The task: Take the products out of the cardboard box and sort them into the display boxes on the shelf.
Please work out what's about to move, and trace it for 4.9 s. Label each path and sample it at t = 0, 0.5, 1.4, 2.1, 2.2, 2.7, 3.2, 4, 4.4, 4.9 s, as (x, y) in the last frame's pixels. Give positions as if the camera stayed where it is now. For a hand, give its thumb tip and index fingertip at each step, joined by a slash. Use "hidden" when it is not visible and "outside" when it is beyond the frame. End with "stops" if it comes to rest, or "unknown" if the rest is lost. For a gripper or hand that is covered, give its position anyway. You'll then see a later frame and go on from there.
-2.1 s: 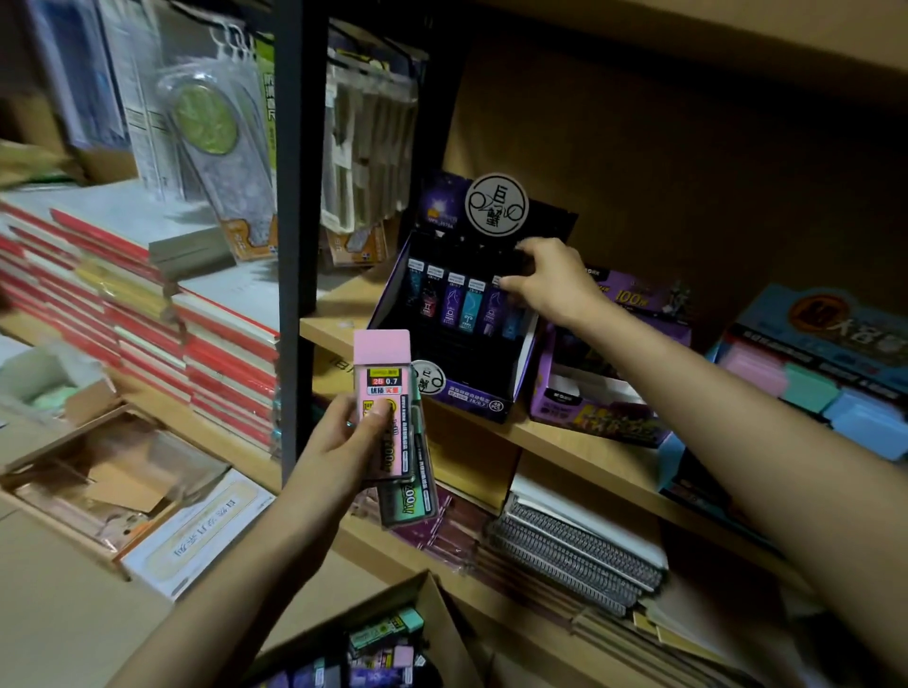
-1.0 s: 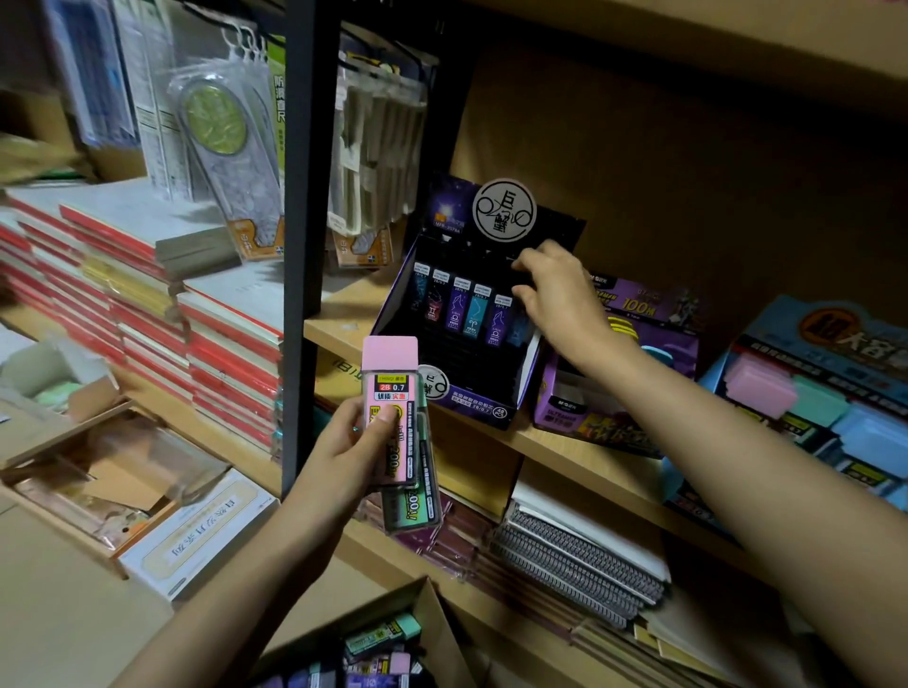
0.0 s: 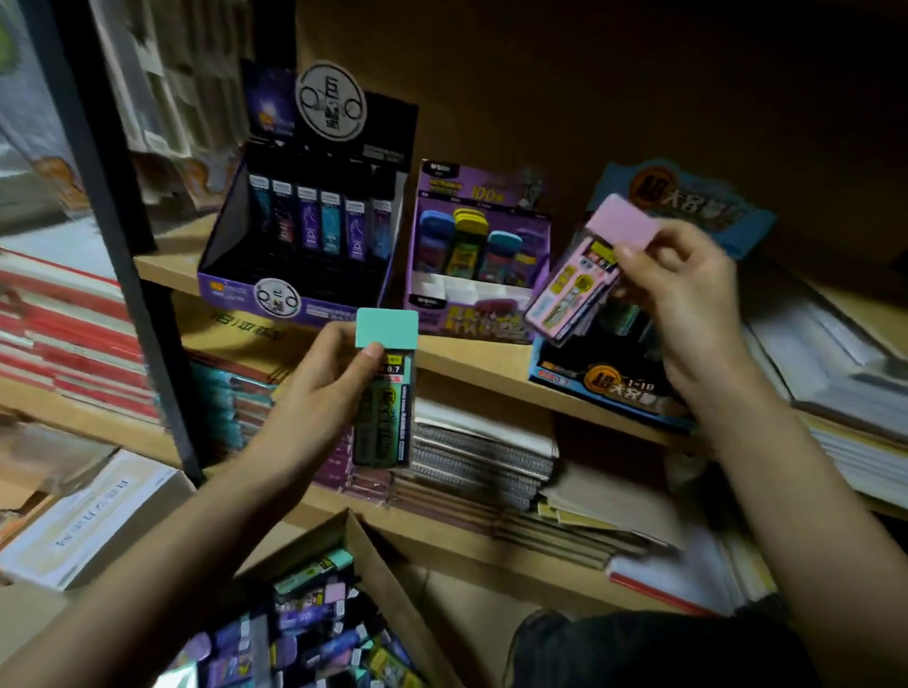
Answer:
pink-capped wide lead case: (589, 271) (593, 285) stops
green-capped wide lead case: (384, 387) (389, 402) (406, 407) (640, 294) (701, 265) (648, 296) (655, 295) (640, 295) stops
yellow lead case: hidden hidden hidden hidden hidden hidden hidden (404, 679) (404, 679) (380, 664)
left hand: (373, 343)/(382, 335) (382, 358)/(398, 353) (403, 367)/(419, 351) (611, 273)/(604, 241) (588, 288)/(567, 240) (563, 344)/(519, 307) (550, 343)/(518, 304) (455, 413)/(444, 400) outside outside
right hand: (617, 249)/(624, 228) (609, 266)/(613, 242) (610, 281)/(622, 248) (666, 258)/(675, 239) (730, 240)/(747, 218) (658, 281)/(671, 261) (668, 274)/(692, 247) (561, 350)/(552, 346) (375, 638)/(381, 635) outside/(388, 649)

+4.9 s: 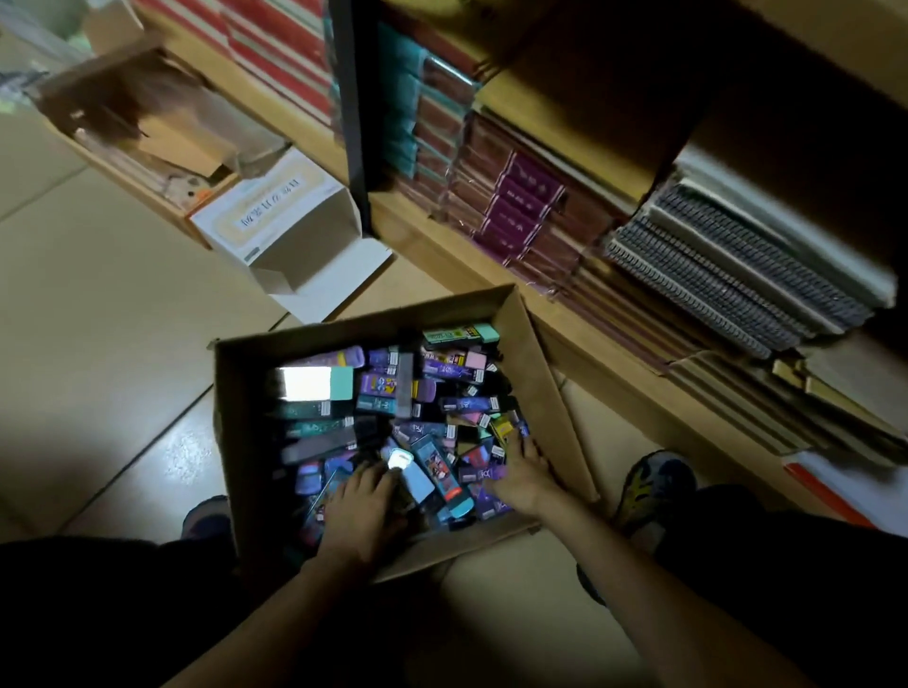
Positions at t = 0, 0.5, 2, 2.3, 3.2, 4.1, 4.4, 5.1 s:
purple-pink slim lead case: hidden hidden (511, 276) (663, 123) outside outside outside outside
yellow lead case: (506, 436) (493, 489) (505, 353) (530, 159) outside outside outside outside
light-blue-capped wide lead case: (406, 475) (415, 506) (458, 309) (470, 29) outside outside outside outside
left hand: (416, 505)/(399, 456) (414, 518)/(400, 501) (496, 293)/(517, 289) (517, 46)/(531, 80) outside outside outside outside
right hand: (479, 479)/(514, 427) (492, 492)/(496, 466) (529, 339)/(530, 323) (749, 117)/(748, 92) outside outside outside outside

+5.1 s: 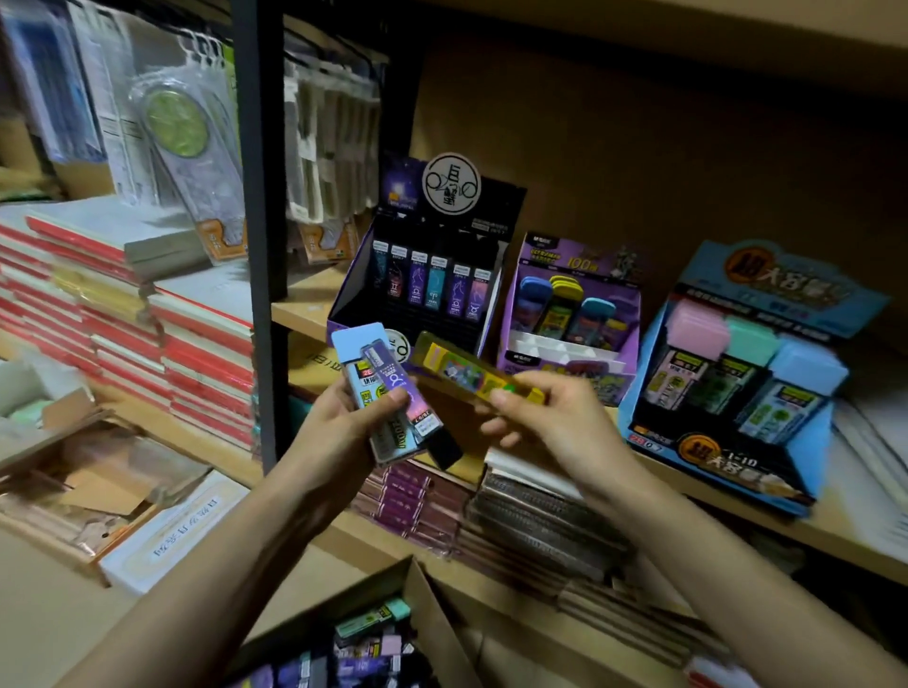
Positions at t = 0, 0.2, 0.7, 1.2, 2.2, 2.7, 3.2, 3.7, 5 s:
yellow lead case: (475, 376) (586, 330) (563, 309) (557, 313) hidden hidden hidden hidden (562, 327)
purple-pink slim lead case: (410, 403) (401, 401) (393, 406) (405, 408) (420, 243) (383, 252) (384, 255) (383, 261) (377, 262)
light-blue-capped wide lead case: (373, 393) (369, 391) (361, 393) (370, 396) (283, 375) (254, 377) (256, 373) (274, 370) (815, 391)
left hand: (409, 396)/(409, 374) (401, 396)/(402, 371) (393, 399)/(392, 375) (400, 405)/(399, 373) (290, 355)/(305, 340) (255, 355)/(270, 340) (257, 353)/(270, 337) (274, 349)/(288, 335) (497, 411)/(508, 412)
right hand: (491, 396)/(481, 396) (597, 337)/(601, 335) (563, 317)/(571, 293) (544, 327)/(554, 285) (449, 216)/(462, 199) (382, 218)/(385, 203) (381, 219)/(384, 204) (375, 227)/(380, 200) (833, 366)/(844, 346)

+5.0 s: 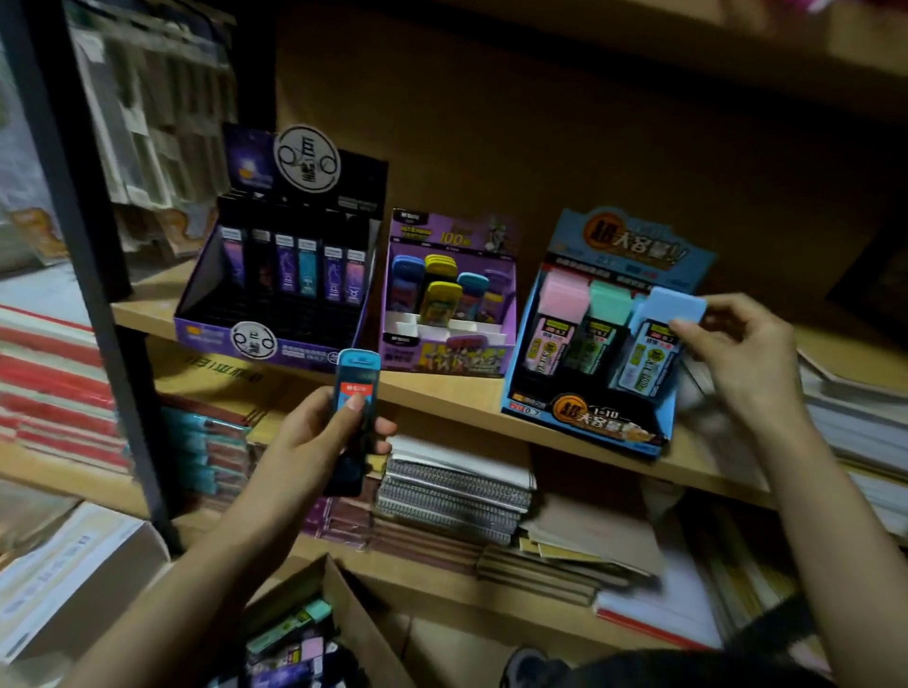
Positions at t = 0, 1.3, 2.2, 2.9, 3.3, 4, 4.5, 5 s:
teal cartoon lead case: (350, 421) (379, 449) (441, 255) (468, 268) (465, 284) hidden hidden hidden
left hand: (358, 397)/(378, 396) (384, 428)/(401, 417) (294, 361)/(280, 315) (299, 380)/(301, 326) (277, 394)/(290, 351) outside outside outside
right hand: (671, 320)/(678, 301) (676, 331)/(698, 293) (456, 229)/(455, 214) (479, 248)/(483, 235) (473, 272)/(476, 249) outside outside outside

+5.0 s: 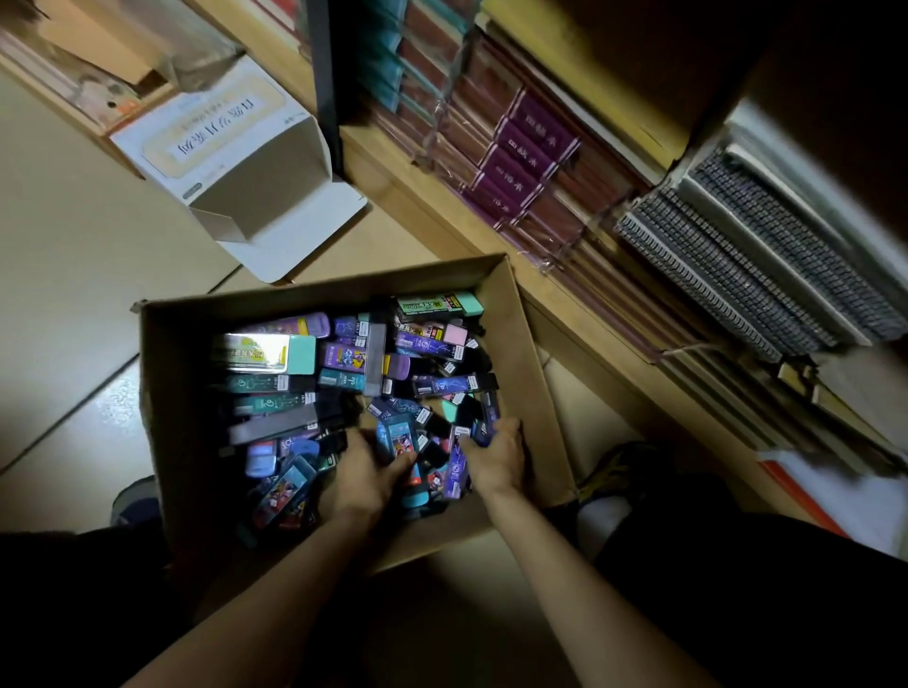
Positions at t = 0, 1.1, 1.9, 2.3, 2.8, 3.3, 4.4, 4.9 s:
bunch of teal and blue cartoon lead cases: (404, 457) (409, 481) (411, 469) (448, 428) (476, 273) outside outside hidden
blue translucent slim lead case: hidden (467, 453) (529, 409) (546, 351) (685, 232) (831, 36) outside hidden
violet slim lead case with black cap: hidden (448, 447) (507, 408) (508, 353) (624, 210) (672, 43) outside hidden
left hand: (412, 453)/(380, 441) (427, 473)/(417, 460) (424, 465)/(427, 450) (463, 391)/(463, 388) (518, 248)/(510, 221) outside outside unknown
right hand: (459, 438)/(487, 429) (439, 448)/(449, 439) (497, 406)/(505, 368) (492, 367)/(498, 320) (599, 214)/(615, 172) (643, 42)/outside outside unknown

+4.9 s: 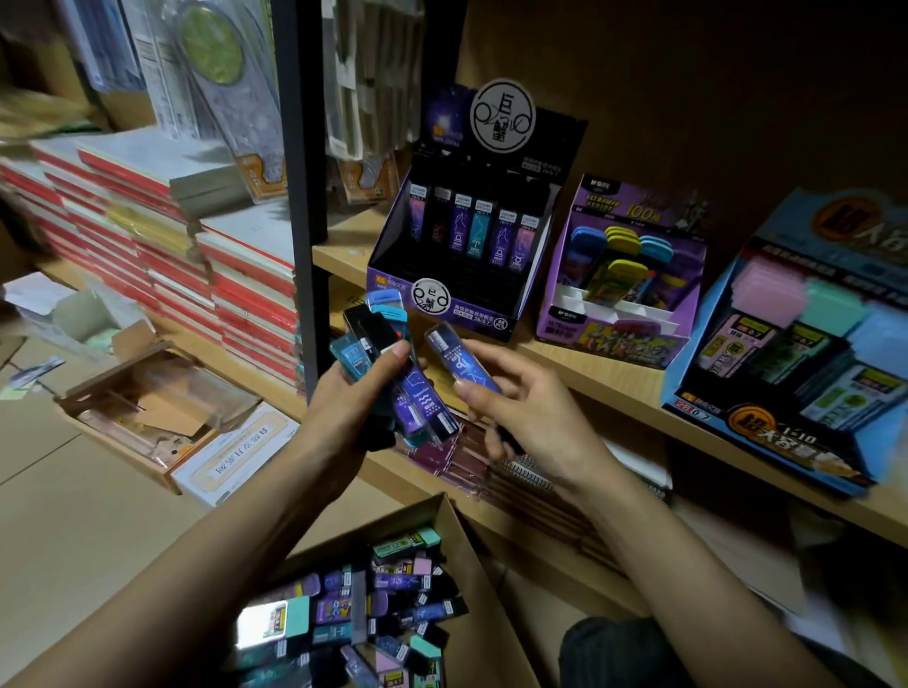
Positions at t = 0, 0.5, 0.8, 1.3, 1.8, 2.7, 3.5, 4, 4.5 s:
bunch of teal and blue cartoon lead cases: (377, 369) (386, 350) (427, 346) (359, 326) (275, 318) (295, 332) (302, 323) (306, 322) (321, 330)
blue translucent slim lead case: (471, 380) (524, 366) (659, 328) (511, 207) (441, 203) (429, 212) stops
indigo slim lead case: (423, 396) (434, 379) (472, 385) (406, 367) (326, 355) (338, 364) (478, 189) (459, 221) (453, 222)
violet slim lead case with black cap: (387, 372) (397, 356) (439, 356) (369, 341) (287, 332) (304, 347) (301, 329) (303, 331) (320, 339)
left hand: (405, 349)/(410, 345) (414, 329)/(419, 326) (460, 332)/(458, 325) (387, 317)/(388, 310) (292, 303)/(301, 297) (306, 312)/(325, 312) (306, 309)/(332, 305) (308, 310)/(329, 306) (327, 322)/(348, 310)
right hand: (458, 381)/(455, 337) (530, 358)/(538, 346) (689, 308)/(693, 296) (524, 182)/(534, 162) (445, 176)/(452, 157) (354, 288)/(351, 290) (477, 183)/(486, 175) (456, 217)/(467, 212) (453, 212)/(459, 228)

